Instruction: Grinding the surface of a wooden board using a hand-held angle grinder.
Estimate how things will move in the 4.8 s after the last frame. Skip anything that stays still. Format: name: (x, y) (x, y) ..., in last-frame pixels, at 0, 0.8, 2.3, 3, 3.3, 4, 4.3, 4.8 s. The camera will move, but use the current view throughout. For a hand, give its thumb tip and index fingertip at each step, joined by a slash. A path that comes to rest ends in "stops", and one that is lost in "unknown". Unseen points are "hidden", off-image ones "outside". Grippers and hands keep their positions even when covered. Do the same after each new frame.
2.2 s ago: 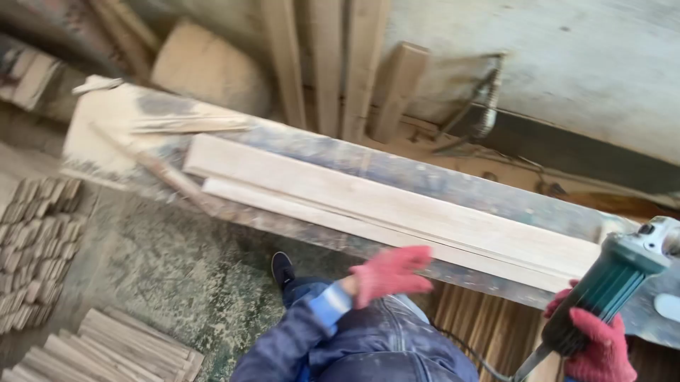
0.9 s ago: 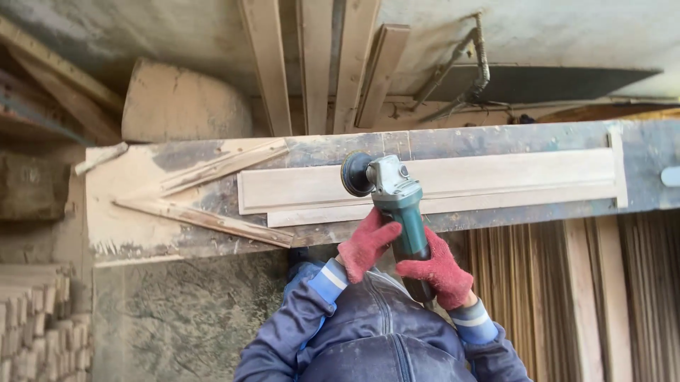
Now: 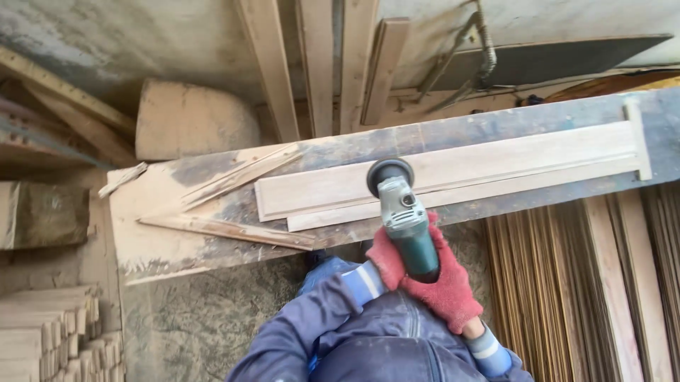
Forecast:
teal and silver angle grinder: (409, 231) (399, 207) (359, 208) (295, 204) (286, 206) (322, 201) (376, 188) (441, 180)
left hand: (403, 214)/(429, 211) (421, 211)/(407, 207) (384, 211)/(371, 208) (320, 202)/(314, 205) (308, 203)/(305, 203) (352, 205)/(337, 202) (404, 195)/(383, 191) (465, 199)/(444, 187)
right hand: (401, 285)/(428, 226) (381, 259)/(400, 239) (345, 259)/(366, 238) (289, 257)/(311, 228) (274, 257)/(299, 226) (319, 252)/(333, 220) (367, 236)/(382, 212) (421, 226)/(438, 210)

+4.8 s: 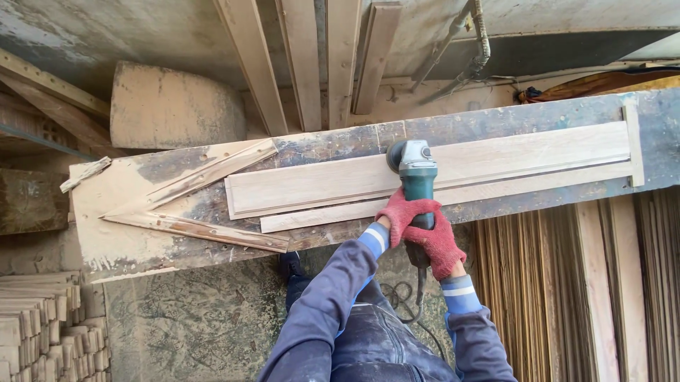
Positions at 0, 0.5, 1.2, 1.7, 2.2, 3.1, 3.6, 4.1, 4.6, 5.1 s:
teal and silver angle grinder: (418, 186) (369, 188) (258, 212) (270, 213) (280, 208) (342, 194) (288, 209) (301, 209) (406, 203) (378, 210)
left hand: (442, 206)/(423, 191) (397, 204)/(380, 191) (291, 218)/(282, 210) (302, 218)/(293, 211) (318, 240)/(305, 206) (373, 207)/(357, 195) (316, 213)/(306, 208) (334, 214)/(320, 205) (427, 218)/(409, 204) (405, 222)/(387, 209)
right hand: (394, 234)/(413, 218) (348, 240)/(368, 219) (236, 271)/(258, 233) (247, 271)/(271, 238) (257, 268)/(279, 236) (324, 246)/(345, 223) (268, 269)/(288, 228) (288, 265)/(308, 230) (384, 252)/(403, 231) (362, 264)/(381, 240)

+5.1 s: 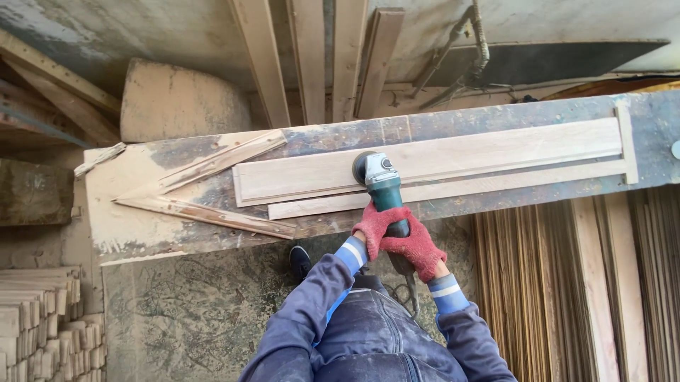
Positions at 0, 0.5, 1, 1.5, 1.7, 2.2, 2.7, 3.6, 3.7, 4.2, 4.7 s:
teal and silver angle grinder: (386, 196) (324, 205) (262, 212) (278, 205) (267, 198) (258, 189) (305, 187) (339, 178) (354, 178) (295, 186) (266, 190)
left hand: (412, 210)/(393, 200) (352, 217)/(338, 206) (294, 219)/(286, 212) (309, 213)/(300, 206) (297, 200)/(290, 196) (287, 193)/(280, 192) (331, 198)/(323, 191) (365, 189)/(353, 180) (377, 192)/(365, 183) (321, 193)/(311, 188) (297, 194)/(287, 192)
right hand: (371, 246)/(388, 224) (303, 255)/(321, 229) (255, 267)/(271, 226) (258, 260)/(277, 223) (247, 250)/(260, 216) (242, 240)/(258, 206) (282, 237)/(304, 213) (316, 226)/(336, 206) (333, 226)/(353, 208) (278, 237)/(297, 211) (247, 242)/(268, 209)

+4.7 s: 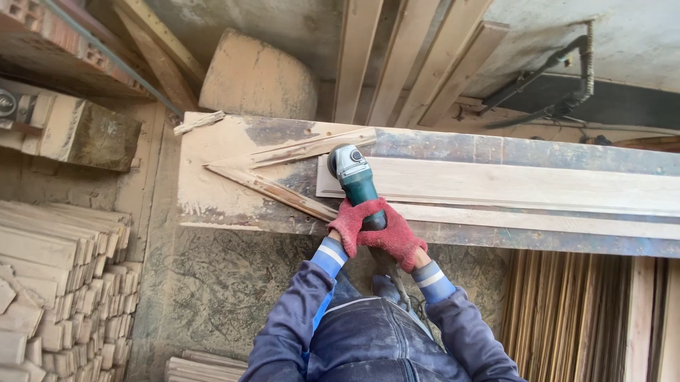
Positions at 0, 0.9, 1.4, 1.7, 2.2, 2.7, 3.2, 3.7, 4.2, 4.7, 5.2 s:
teal and silver angle grinder: (359, 189) (529, 215) (573, 226) (627, 282) (636, 331) (629, 308) (528, 241) (453, 215) (457, 213) (405, 197) (429, 200)
long pale wooden board: (510, 186) (510, 186) (499, 126) (501, 142) (512, 187) (512, 187) (523, 193) stops
left hand: (386, 199)/(368, 193) (542, 237)/(519, 220) (462, 173)/(447, 138) (475, 176)/(448, 149) (463, 202)/(456, 166) (445, 186)/(432, 148) (340, 190)/(328, 194) (466, 236)/(453, 216) (478, 239)/(459, 224) (431, 217)/(416, 207) (450, 225)/(435, 211)
right hand: (343, 239)/(362, 209) (509, 254)/(525, 241) (544, 272)/(549, 249) (587, 311)/(594, 295) (594, 354)/(602, 336) (587, 337)/(594, 316) (491, 278)/(512, 262) (428, 259)/(450, 244) (436, 252)/(452, 242) (384, 241)/(403, 223) (408, 243)/(424, 230)

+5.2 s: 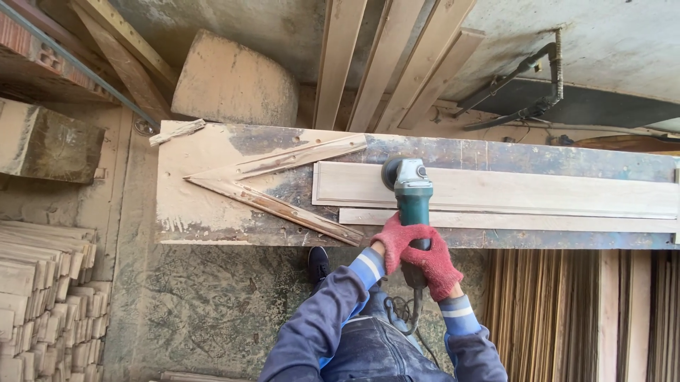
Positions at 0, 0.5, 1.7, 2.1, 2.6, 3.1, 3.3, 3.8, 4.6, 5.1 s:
teal and silver angle grinder: (413, 206) (351, 204) (429, 205) (404, 201) (484, 205) (495, 209) (497, 210) (509, 212) (384, 204) (360, 203)
left hand: (435, 229)/(419, 215) (380, 218)/(366, 208) (454, 227)/(439, 212) (430, 221)/(405, 211) (505, 229)/(484, 213) (521, 232)/(496, 216) (518, 231)/(494, 217) (534, 235)/(501, 218) (412, 219)/(394, 206) (385, 219)/(369, 209)
right hand: (395, 250)/(410, 236) (336, 253)/(352, 228) (413, 250)/(429, 232) (399, 251)/(409, 224) (472, 249)/(483, 233) (488, 253)/(498, 237) (493, 256)/(502, 237) (500, 253)/(508, 241) (376, 251)/(387, 229) (352, 254)/(366, 229)

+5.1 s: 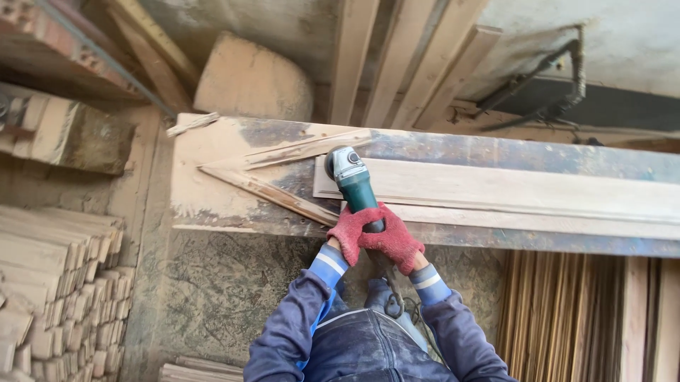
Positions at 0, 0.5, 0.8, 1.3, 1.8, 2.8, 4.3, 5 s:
teal and silver angle grinder: (357, 192) (453, 201) (510, 211) (479, 217) (401, 210) (423, 217) (475, 220) (369, 198)
left hand: (382, 210)/(369, 200) (469, 223)/(452, 208) (536, 240)/(508, 220) (500, 248)/(480, 229) (428, 234)/(413, 221) (448, 245)/(432, 228) (496, 251)/(478, 232) (402, 217)/(386, 206)
right hand: (344, 238)/(360, 216) (439, 243)/(452, 228) (490, 250)/(500, 240) (462, 262)/(475, 249) (386, 255)/(402, 238) (405, 261)/(423, 246) (452, 261)/(467, 249) (357, 244)/(371, 218)

